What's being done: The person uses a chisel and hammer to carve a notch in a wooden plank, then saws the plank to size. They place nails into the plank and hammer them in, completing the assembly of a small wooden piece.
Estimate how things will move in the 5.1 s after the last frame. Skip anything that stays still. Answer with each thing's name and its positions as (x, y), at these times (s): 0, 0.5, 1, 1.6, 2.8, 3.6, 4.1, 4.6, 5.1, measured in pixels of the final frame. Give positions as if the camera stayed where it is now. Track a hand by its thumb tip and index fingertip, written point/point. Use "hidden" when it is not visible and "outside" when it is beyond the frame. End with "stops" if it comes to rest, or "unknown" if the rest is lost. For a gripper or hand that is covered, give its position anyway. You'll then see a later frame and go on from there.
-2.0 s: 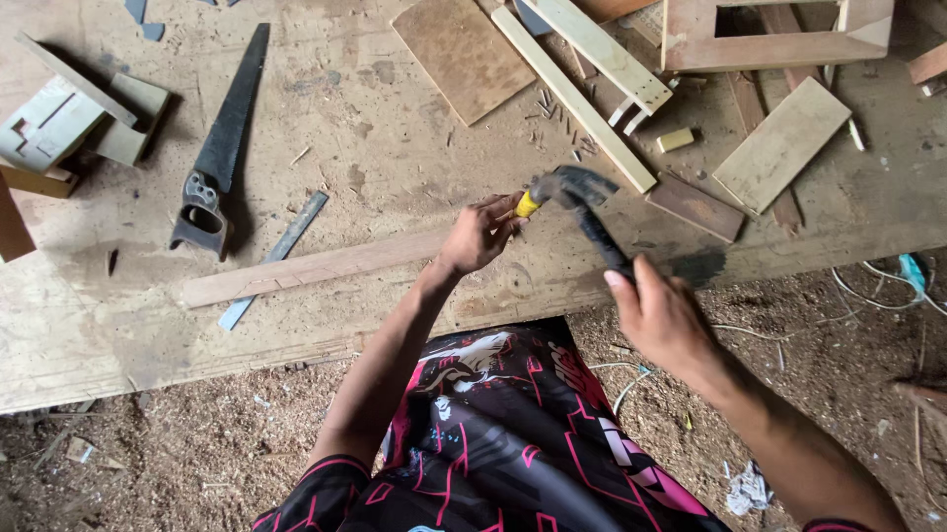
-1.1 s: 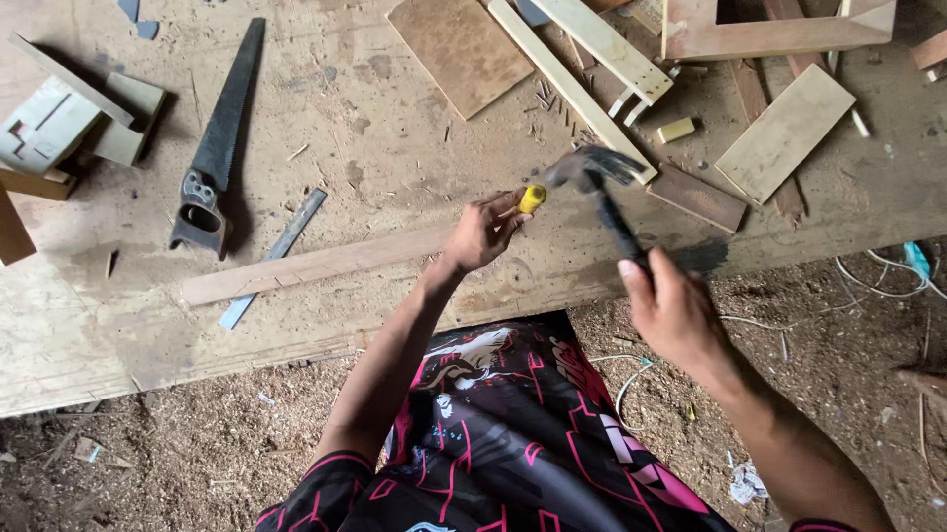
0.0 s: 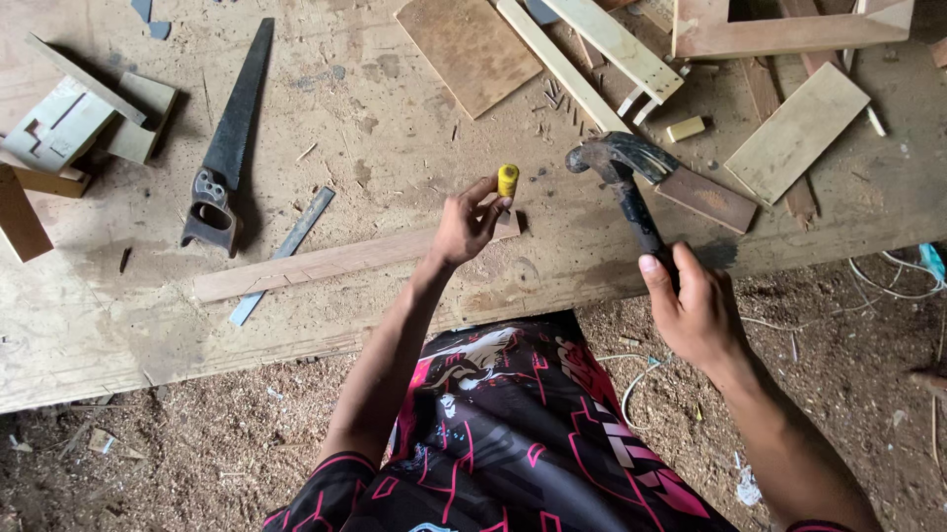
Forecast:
yellow-handled chisel: (505, 195) (492, 174) (470, 191) (475, 187) (469, 182) (479, 178) stops
black-handled claw hammer: (635, 207) (615, 185) (607, 183) (609, 172) (604, 170) (547, 84) (553, 18) (524, 98) (512, 105)
left hand: (504, 201)/(503, 175) (493, 181)/(492, 163) (463, 160)/(469, 179) (464, 163)/(477, 183) (459, 153)/(476, 180) (478, 152)/(496, 176) (479, 151)/(497, 173) stops
right hand: (647, 264)/(656, 285) (627, 220)/(637, 235) (620, 200)/(628, 204) (622, 186)/(630, 200) (619, 185)/(632, 202) (598, 105)/(609, 107) (553, 63)/(577, 68) (551, 95)/(576, 77) (557, 114)/(588, 113)

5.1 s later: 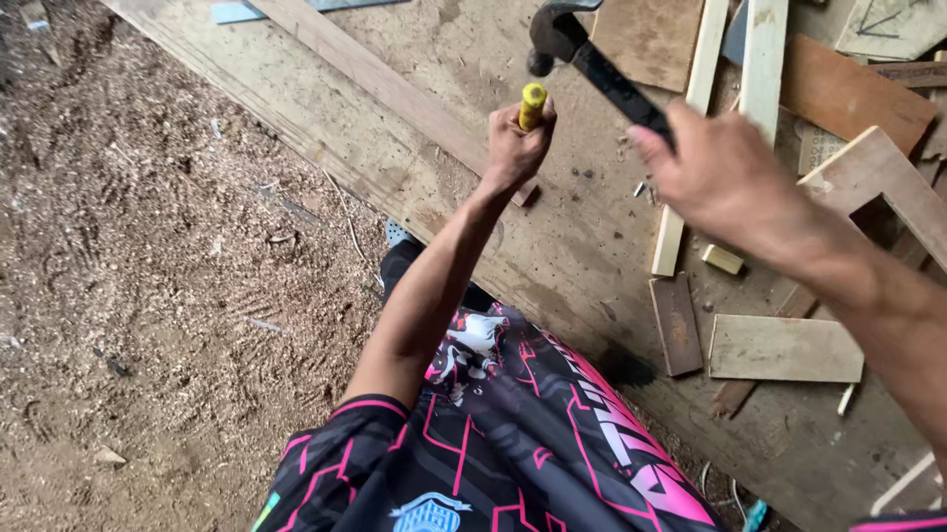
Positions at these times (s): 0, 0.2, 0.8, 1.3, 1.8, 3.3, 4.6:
yellow-handled chisel: (527, 121) (524, 123) (473, 122) (443, 153) (514, 129) (533, 133) (556, 160)
black-handled claw hammer: (614, 86) (736, 30) (659, 111) (658, 198) (632, 213) (640, 108) (747, 57)
left hand: (550, 101)/(542, 134) (545, 105)/(535, 139) (487, 89)/(481, 115) (424, 108)/(431, 141) (535, 92)/(525, 133) (558, 113)/(551, 143) (579, 149)/(572, 166)
right hand: (638, 135)/(658, 162) (702, 61)/(720, 102) (674, 161)/(691, 190) (660, 235)/(670, 259) (632, 241)/(642, 261) (662, 161)/(686, 175) (749, 120)/(769, 147)

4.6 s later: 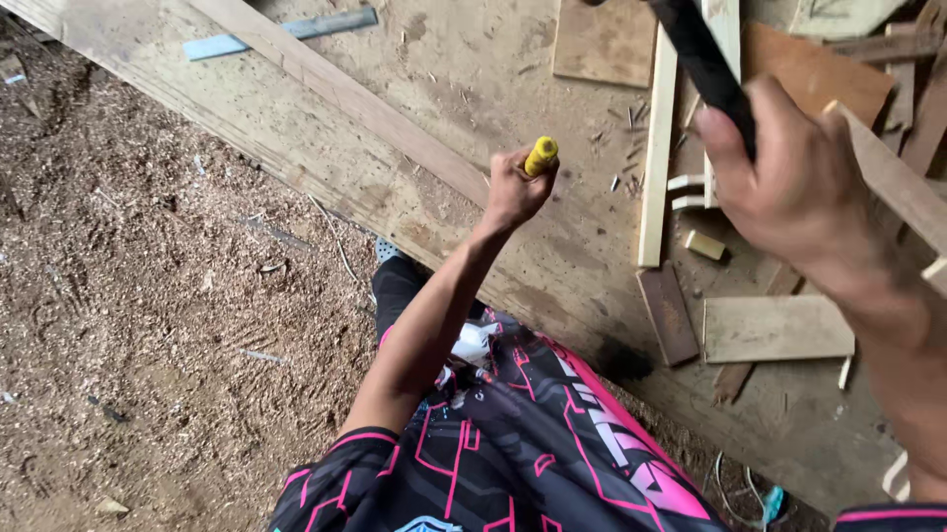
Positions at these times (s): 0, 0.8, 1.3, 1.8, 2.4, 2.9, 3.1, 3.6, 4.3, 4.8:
yellow-handled chisel: (533, 167) (523, 152) (520, 155) (529, 156) (462, 139) (519, 149) (508, 148) (510, 153) (516, 166) (512, 163)
black-handled claw hammer: (701, 59) (657, 114) (719, 88) (724, 108) (644, 195) (632, 214) (630, 212) (632, 203) (611, 195) (607, 185)
left hand: (554, 155)/(549, 172) (544, 134)/(530, 162) (544, 141)/(533, 167) (554, 143)/(543, 165) (472, 105)/(465, 131) (550, 126)/(536, 161) (535, 123)/(525, 156) (536, 134)/(524, 165) (546, 152)/(534, 173) (541, 145)/(539, 165)
right hand: (708, 118)/(730, 143) (688, 182)/(695, 195) (706, 151)/(718, 167) (677, 165)/(688, 158) (649, 235)/(657, 254) (635, 249)/(643, 270) (630, 250)/(639, 269) (632, 240)/(637, 264) (627, 235)/(643, 233) (624, 231)/(635, 239)

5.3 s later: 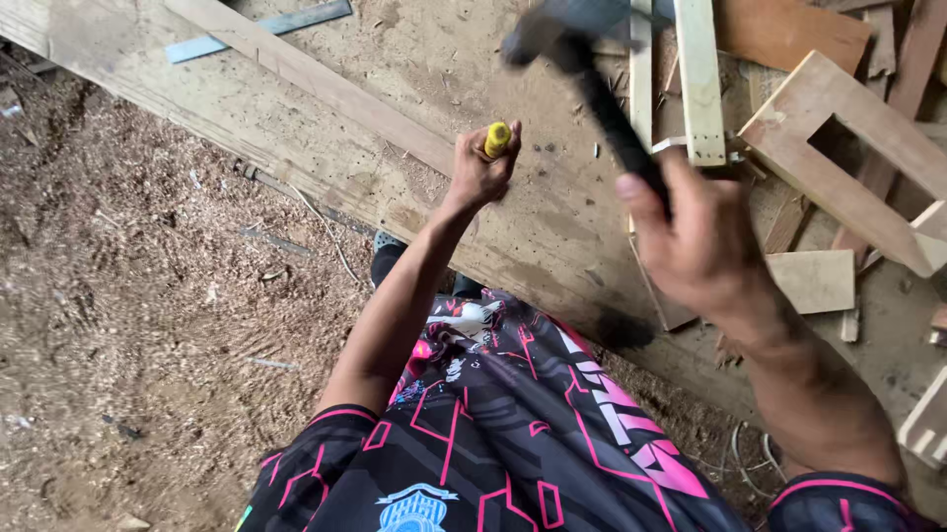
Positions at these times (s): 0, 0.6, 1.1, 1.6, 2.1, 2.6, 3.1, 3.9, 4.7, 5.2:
yellow-handled chisel: (493, 149) (431, 134) (434, 148) (466, 146) (488, 134) (489, 136) (495, 140) (494, 147) (502, 153) (493, 146)
black-handled claw hammer: (610, 115) (590, 176) (607, 198) (590, 206) (591, 198) (585, 204) (592, 111) (656, 49) (684, 62) (565, 155)
left hand: (520, 130)/(513, 157) (442, 98)/(442, 123) (441, 125)/(437, 145) (487, 119)/(479, 151) (509, 113)/(498, 150) (512, 116)/(501, 151) (519, 123)/(511, 154) (520, 130)/(510, 158) (526, 140)/(518, 162) (524, 140)/(513, 163)
right hand: (627, 181)/(642, 199) (597, 217)/(608, 246) (607, 236)/(609, 262) (596, 241)/(603, 268) (595, 235)/(600, 261) (591, 238)/(601, 265) (606, 168)/(622, 188) (629, 142)/(648, 142) (639, 166)/(653, 164) (596, 192)/(622, 207)

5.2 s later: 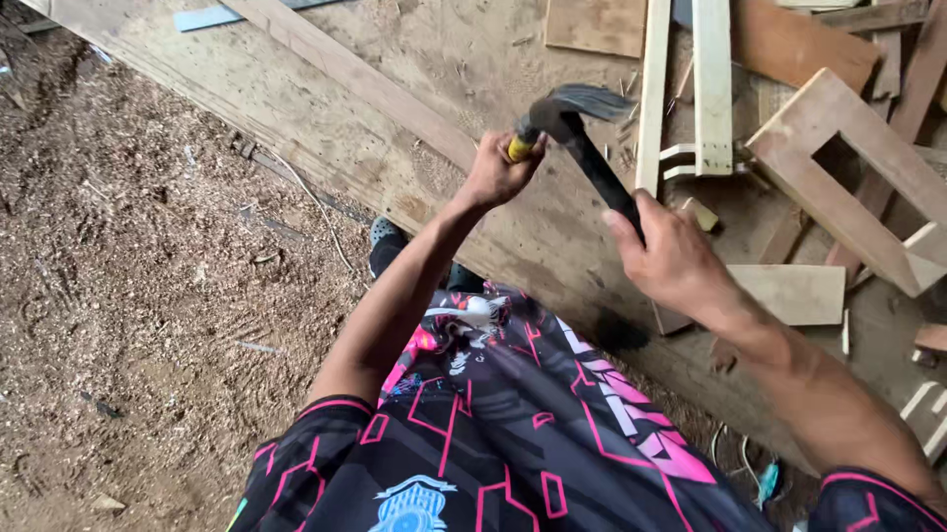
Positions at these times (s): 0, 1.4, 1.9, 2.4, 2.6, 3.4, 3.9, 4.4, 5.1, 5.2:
yellow-handled chisel: (516, 152) (505, 125) (517, 131) (514, 139) (518, 140) (519, 154) (499, 128) (488, 145) (491, 136) (492, 139)
black-handled claw hammer: (598, 171) (635, 181) (646, 142) (678, 77) (605, 146) (601, 162) (608, 148) (626, 192) (597, 197) (595, 198)
left hand: (548, 150)/(534, 171) (528, 109)/(515, 142) (540, 120)/(528, 151) (540, 129)/(526, 158) (541, 126)/(528, 152) (545, 140)/(537, 154) (520, 118)/(513, 146) stops
right hand: (627, 212)/(649, 228) (643, 227)/(645, 255) (653, 197)/(662, 224) (661, 151)/(668, 163) (621, 184)/(643, 204) (612, 209)/(635, 198) (615, 206)/(631, 222) (627, 233)/(629, 258) (603, 238)/(608, 264) (601, 237)/(608, 263)

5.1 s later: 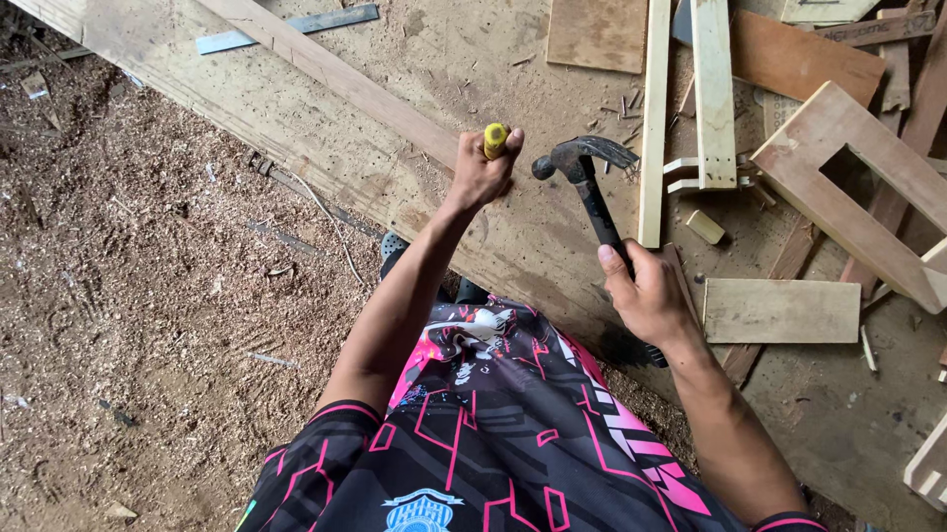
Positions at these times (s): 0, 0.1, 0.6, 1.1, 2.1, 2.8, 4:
yellow-handled chisel: (493, 151) (494, 153) (496, 155) (501, 170) (521, 153) (494, 126) (512, 164)
black-handled claw hammer: (598, 211) (596, 212) (594, 210) (611, 201) (623, 165) (673, 150) (623, 173)
left hand: (517, 134)/(509, 162) (518, 134)/(509, 164) (525, 135)/(515, 166) (540, 161)/(516, 178) (556, 157)/(533, 166) (522, 116)/(508, 126) (525, 178)/(513, 157)
right hand: (604, 252)/(611, 277) (603, 252)/(610, 277) (600, 248)/(611, 272) (616, 234)/(630, 252) (623, 223)/(638, 234) (670, 202)/(664, 236) (629, 224)/(641, 243)

